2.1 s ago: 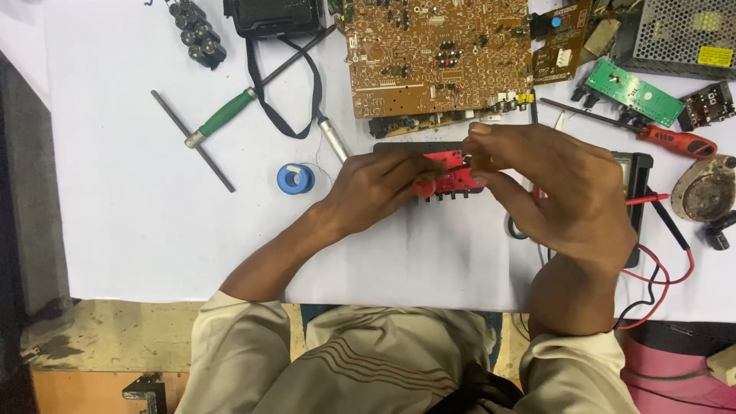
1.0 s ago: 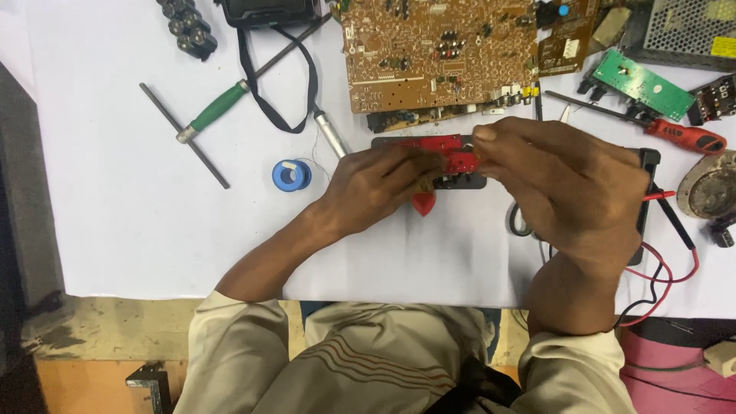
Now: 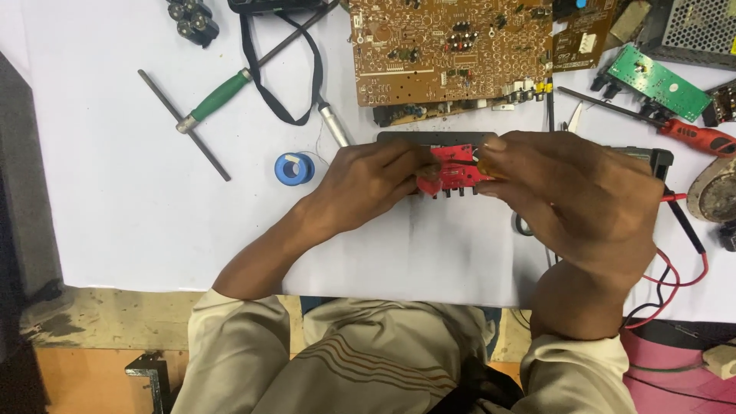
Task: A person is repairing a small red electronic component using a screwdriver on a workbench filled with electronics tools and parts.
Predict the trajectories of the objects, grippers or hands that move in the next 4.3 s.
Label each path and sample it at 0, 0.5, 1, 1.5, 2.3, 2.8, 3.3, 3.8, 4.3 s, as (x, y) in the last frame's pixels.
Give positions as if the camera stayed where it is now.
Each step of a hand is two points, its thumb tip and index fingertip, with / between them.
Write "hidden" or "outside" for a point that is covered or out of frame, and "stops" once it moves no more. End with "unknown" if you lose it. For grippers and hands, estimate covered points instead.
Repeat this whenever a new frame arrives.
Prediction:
amber-handled screwdriver: (488, 167) (493, 172) (471, 182) (479, 180) (480, 173) (486, 179) (488, 176) stops
small brush with red-tipped handle: (429, 181) (426, 192) (426, 196) (429, 190) (431, 198) (430, 202) (423, 207) (421, 207) (416, 195)
left hand: (425, 170)/(427, 158) (421, 178)/(429, 168) (424, 182)/(430, 173) (425, 182)/(433, 167) (430, 184)/(432, 171) (431, 186)/(430, 172) (433, 187)/(435, 172) (428, 185)/(425, 178) (420, 187)/(426, 171)
right hand: (480, 179)/(497, 155) (499, 174)/(505, 154) (460, 194)/(471, 172) (473, 186)/(484, 167) (482, 184)/(485, 154) (494, 183)/(490, 163) (489, 189)/(499, 160) (489, 186)/(501, 162) (484, 184)/(493, 152)

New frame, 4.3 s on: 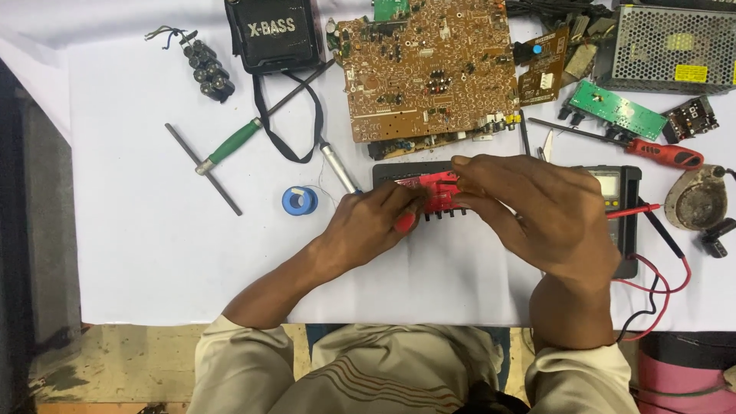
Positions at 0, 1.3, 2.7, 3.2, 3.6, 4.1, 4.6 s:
amber-handled screwdriver: (462, 183) (465, 182) (482, 190) (483, 191) (485, 189) (484, 187) (470, 186)
right hand: (460, 194)/(463, 165) (474, 190)/(463, 166) (495, 194)/(483, 175) (486, 202)/(487, 157) (500, 196)/(484, 165) (473, 203)/(498, 163) (468, 197)/(468, 161)

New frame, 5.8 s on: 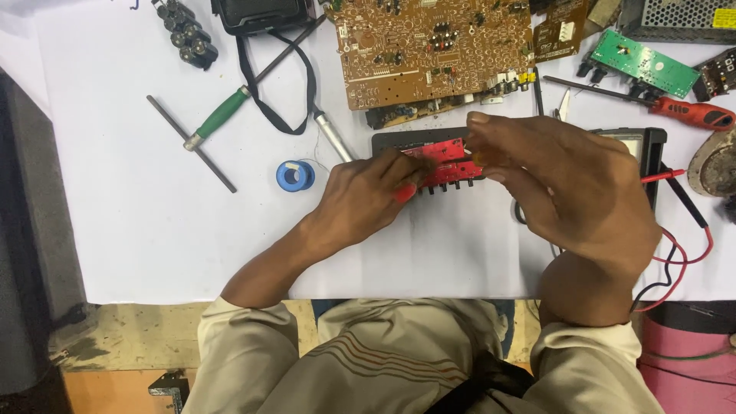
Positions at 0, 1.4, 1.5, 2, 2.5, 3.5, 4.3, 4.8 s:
amber-handled screwdriver: (483, 155) (475, 165) (482, 161) (487, 155) (482, 150) (495, 139) (493, 146) (476, 160)
left hand: (412, 176)/(423, 164) (416, 185)/(421, 178) (417, 186)/(426, 178) (421, 184)/(433, 175) (416, 170)/(418, 163) stops
right hand: (494, 163)/(483, 124) (481, 175)/(473, 142) (493, 170)/(481, 134) (493, 160)/(486, 125) (483, 153)/(479, 122) (506, 132)/(502, 94) (502, 151)/(499, 111) (474, 165)/(475, 129)

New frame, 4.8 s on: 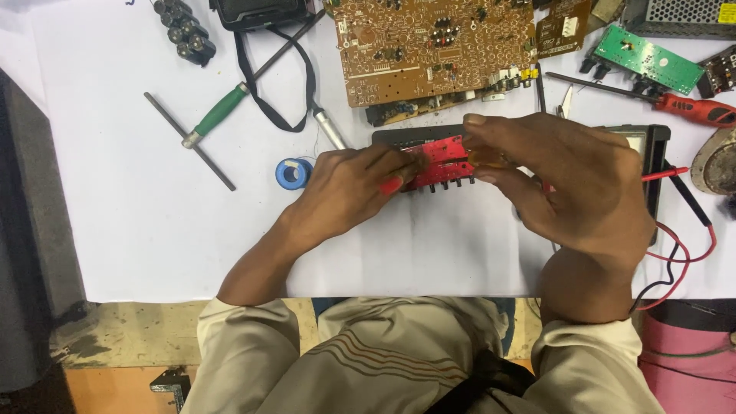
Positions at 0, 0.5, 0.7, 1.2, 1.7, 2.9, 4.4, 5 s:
amber-handled screwdriver: (478, 158) (471, 163) (468, 161) (484, 158) (488, 161) (453, 154) (507, 158) (506, 163)
small brush with red-tipped handle: (399, 178) (394, 178) (399, 181) (411, 188) (417, 198) (379, 179) (402, 170) (410, 186)
left hand: (400, 173)/(418, 158) (396, 178)/(393, 169) (401, 182)/(402, 169) (413, 187)/(419, 172) (417, 175)/(428, 172) (400, 171)/(405, 158) (417, 172)/(417, 164) (421, 188)/(415, 172)
right hand: (476, 163)/(478, 125) (471, 166)/(464, 134) (466, 169)/(459, 131) (483, 160)/(483, 122) (492, 168)/(487, 130) (438, 162)/(449, 121) (492, 155)/(593, 115) (509, 165)/(593, 131)

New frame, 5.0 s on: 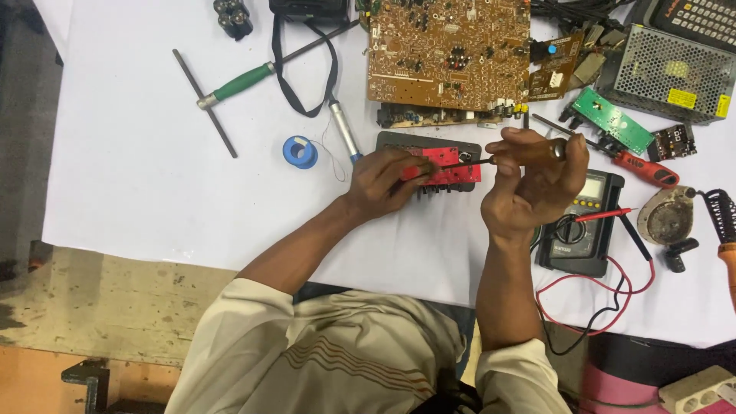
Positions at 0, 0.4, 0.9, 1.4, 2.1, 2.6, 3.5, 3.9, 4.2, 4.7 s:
small brush with red-tipped handle: (416, 173) (422, 179) (426, 185) (416, 185) (417, 188) (415, 182) (411, 178) (414, 183) (409, 186) (416, 189)
small red circuit board: (440, 167) (432, 165) (427, 159) (426, 155) (424, 154) (425, 154) (433, 155) stops
right hand: (508, 161)/(579, 136) (508, 164)/(576, 140) (517, 168)/(578, 147) (526, 173)/(582, 166) (533, 166)/(584, 167) (537, 170)/(595, 149) (528, 163)/(596, 168) (532, 167)/(592, 162) (529, 170)/(587, 167) (528, 172)/(586, 168)

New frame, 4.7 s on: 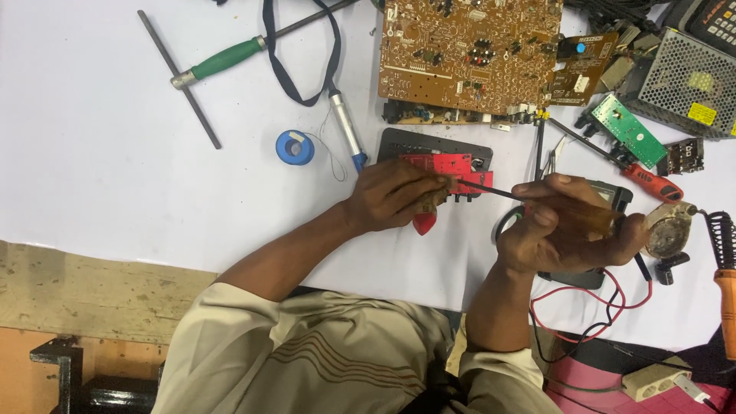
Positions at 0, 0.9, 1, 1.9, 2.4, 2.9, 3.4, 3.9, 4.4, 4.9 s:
amber-handled screwdriver: (543, 205) (551, 209) (552, 207) (546, 203) (543, 202) (543, 209) (531, 212) (527, 207) (499, 176) (486, 179)
small brush with red-tipped handle: (428, 208) (430, 209) (433, 208) (427, 209) (425, 199) (422, 191) (425, 189) (427, 194) (427, 204) (416, 202)
left hand: (436, 195)/(439, 183) (440, 198)/(442, 185) (444, 197)/(444, 186) (441, 197)/(441, 181) (435, 191)/(435, 174) (432, 184)/(433, 166) (431, 187)/(433, 174) (432, 187)/(433, 178) (431, 193)/(433, 182) (420, 200)/(426, 183)
right hand: (560, 210)/(635, 224) (567, 215)/(643, 227) (570, 213)/(646, 227) (563, 209)/(635, 222) (561, 205)/(631, 233) (563, 210)/(633, 240) (610, 241)/(557, 197) (550, 217)/(612, 231) (497, 178)/(545, 142) (476, 183)/(517, 149)

